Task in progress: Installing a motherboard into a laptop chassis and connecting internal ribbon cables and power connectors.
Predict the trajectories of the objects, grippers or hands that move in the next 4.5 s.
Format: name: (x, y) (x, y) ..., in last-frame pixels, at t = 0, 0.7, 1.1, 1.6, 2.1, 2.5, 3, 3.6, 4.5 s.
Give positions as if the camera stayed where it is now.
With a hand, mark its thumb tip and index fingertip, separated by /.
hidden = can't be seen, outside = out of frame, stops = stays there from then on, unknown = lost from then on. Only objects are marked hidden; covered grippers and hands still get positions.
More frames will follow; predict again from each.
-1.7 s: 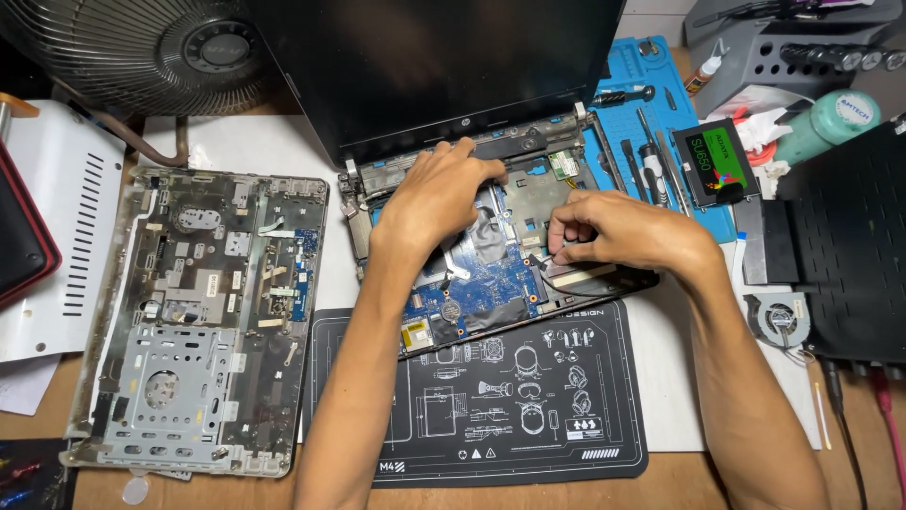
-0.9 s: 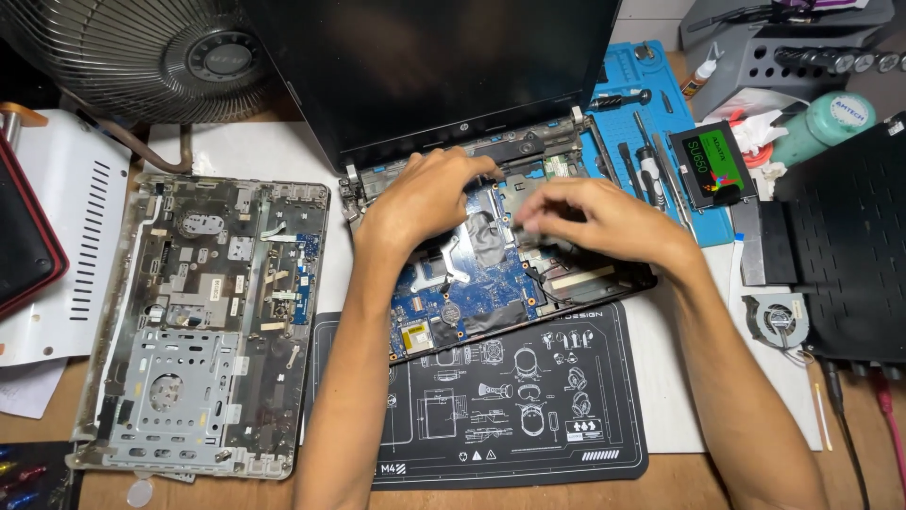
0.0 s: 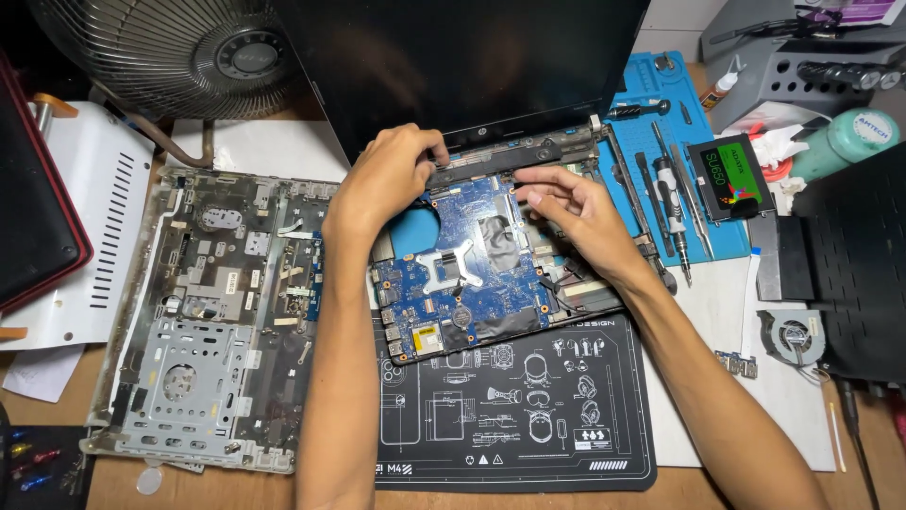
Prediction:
black display cable: hidden (419, 172) (412, 197) (414, 200) (417, 202) (415, 201) (420, 206) (430, 207) (413, 207)
left hand: (427, 166)/(442, 167) (425, 170)/(416, 185) (408, 179)/(409, 191) (405, 190)/(404, 199) (409, 195)/(406, 197) (412, 190)/(406, 190) (415, 191)/(409, 193) (428, 195)/(415, 192) (371, 198)/(370, 193)
right hand: (527, 197)/(516, 170) (534, 196)/(518, 171) (535, 195)/(518, 171) (536, 195)/(519, 170) (536, 194)/(520, 171) (535, 193)/(519, 172) (532, 192)/(515, 176) (533, 199)/(510, 189) (520, 213)/(503, 196)

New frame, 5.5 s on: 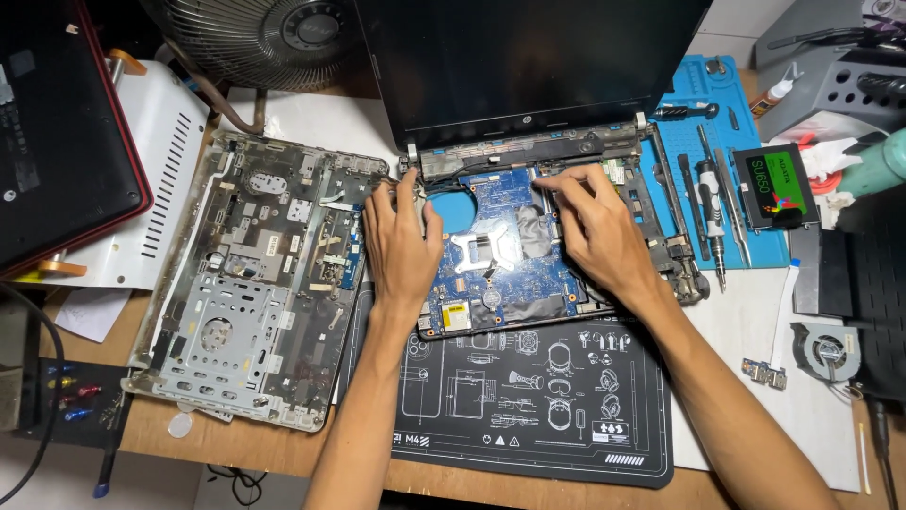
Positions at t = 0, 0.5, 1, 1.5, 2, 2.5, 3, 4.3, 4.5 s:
right hand: (566, 205)/(540, 189) (495, 175)/(487, 164) (537, 180)/(533, 160) (540, 204)/(548, 179) (543, 199)/(551, 179) (545, 200)/(555, 174) (547, 198)/(559, 172) (542, 190)/(559, 204) (541, 188)/(559, 204)

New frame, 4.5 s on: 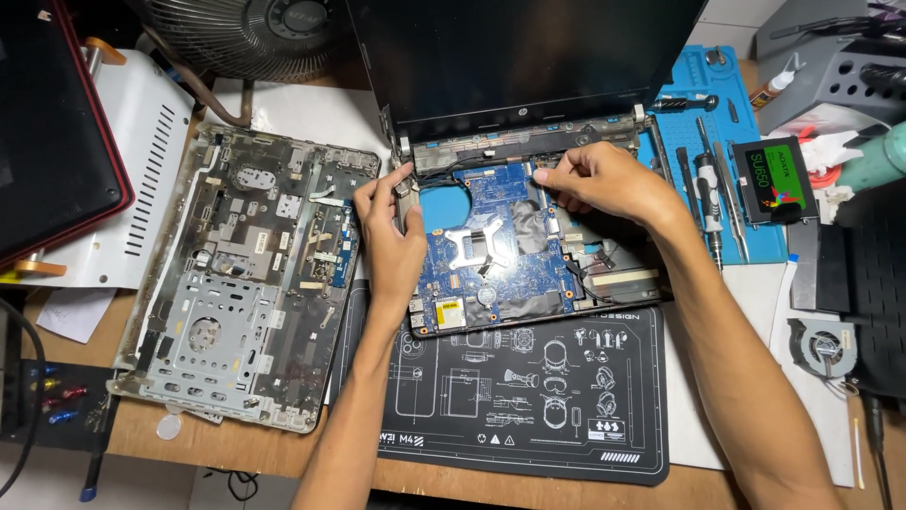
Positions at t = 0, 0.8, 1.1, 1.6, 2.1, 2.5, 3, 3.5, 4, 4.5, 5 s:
black display cable: (439, 177) (438, 178) (438, 176) (444, 168) (444, 167) (445, 167) (449, 170) (454, 167) stops
left hand: (412, 212)/(411, 166) (396, 189)/(403, 169) (407, 197)/(414, 183) (414, 199)/(424, 186) (412, 201)/(425, 183) (412, 205)/(433, 185) (440, 201)/(460, 178) (456, 194)/(468, 171) (456, 198)/(475, 166) (466, 194)/(474, 162) (467, 195)/(477, 173)
right hand: (536, 181)/(555, 197) (479, 190)/(481, 181) (463, 162)/(460, 154) (477, 161)/(479, 154) (473, 170)/(473, 160) (475, 173)/(465, 151) (511, 177)/(499, 169) (509, 183)/(500, 179) (509, 183)/(498, 173) (506, 185)/(497, 175) (512, 180)/(508, 180)

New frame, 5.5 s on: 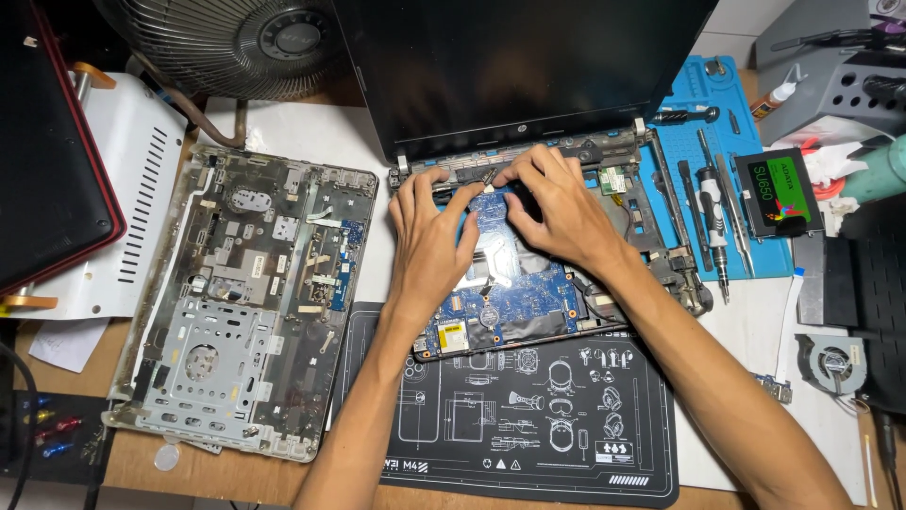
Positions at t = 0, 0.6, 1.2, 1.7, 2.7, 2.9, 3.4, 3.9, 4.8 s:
black display cable: (456, 186) (457, 186) (456, 181) (457, 181) (481, 179) (482, 178) (479, 180) (435, 195) (434, 194)
left hand: (469, 215)/(479, 192) (470, 214)/(478, 192) (470, 209)/(477, 192) (470, 207)/(480, 193) (482, 197)/(475, 194) (482, 196)/(475, 196) (479, 197)/(474, 199) (388, 186)/(398, 182) (406, 192)/(405, 183)
right hand: (508, 199)/(505, 186) (508, 199)/(506, 196) (506, 196)/(505, 188) (504, 192)/(506, 190) (502, 193)/(502, 186) (500, 192)/(502, 187) (498, 193)/(503, 191) (494, 192)/(488, 178) (502, 178)/(501, 175)

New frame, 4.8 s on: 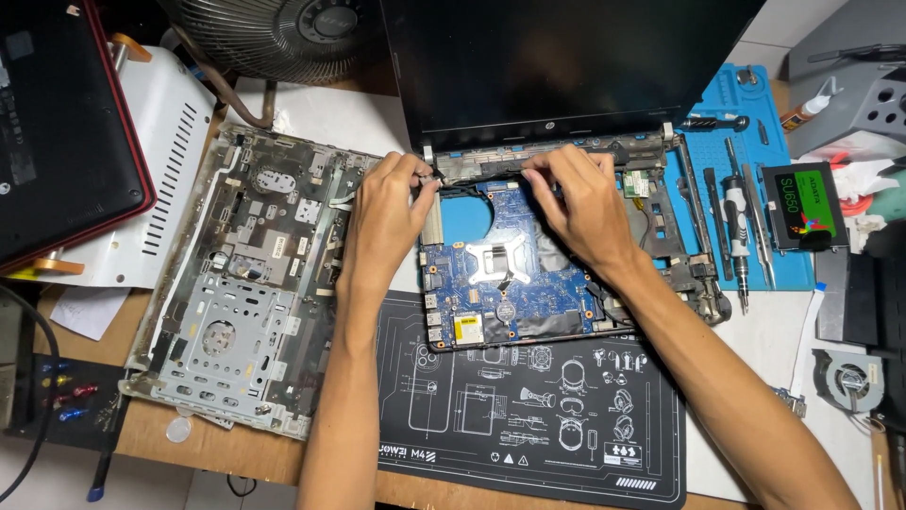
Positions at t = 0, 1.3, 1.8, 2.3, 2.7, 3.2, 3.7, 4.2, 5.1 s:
left hand: (431, 183)/(430, 174) (418, 176)/(425, 188) (422, 177)/(428, 177) (419, 177)/(427, 171) (415, 179)/(424, 170) (464, 196)/(478, 188) (457, 208)/(478, 192) stops
right hand: (528, 175)/(527, 172) (524, 178)/(525, 175) (522, 178)/(524, 175) (521, 179)/(522, 176) (518, 185)/(519, 181) (517, 189)/(513, 182) (505, 187)/(502, 179) (506, 189)/(502, 184) (527, 185)/(513, 182)

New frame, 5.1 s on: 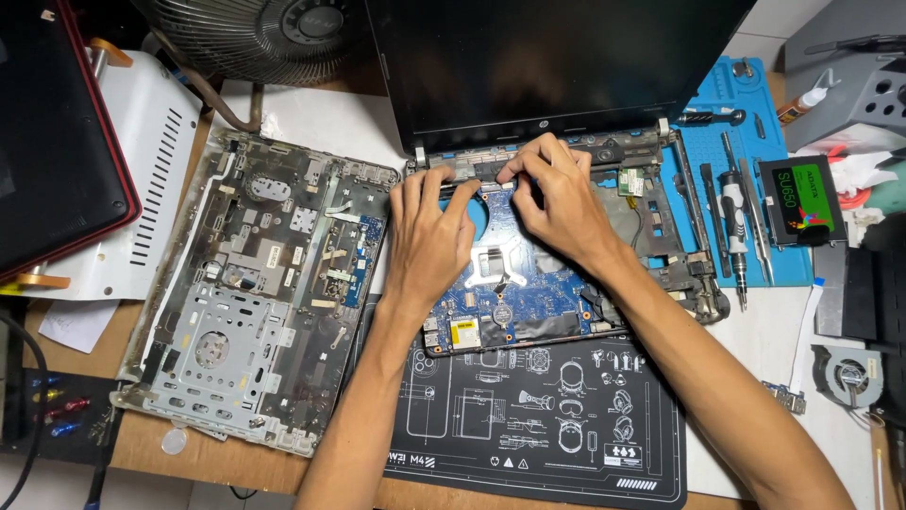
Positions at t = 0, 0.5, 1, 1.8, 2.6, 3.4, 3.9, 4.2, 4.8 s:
left hand: (451, 213)/(474, 192) (453, 215)/(476, 191) (453, 212)/(477, 189) (464, 207)/(479, 192) (478, 192)/(473, 197) (426, 194)/(437, 194) (417, 185)/(433, 184) (406, 206)/(425, 201) (421, 207)/(433, 200)
right hand: (521, 185)/(506, 182) (520, 186)/(506, 183) (523, 186)/(505, 184) (513, 193)/(509, 183) (499, 193)/(506, 185) (494, 206)/(477, 193) (491, 208)/(471, 195) stops

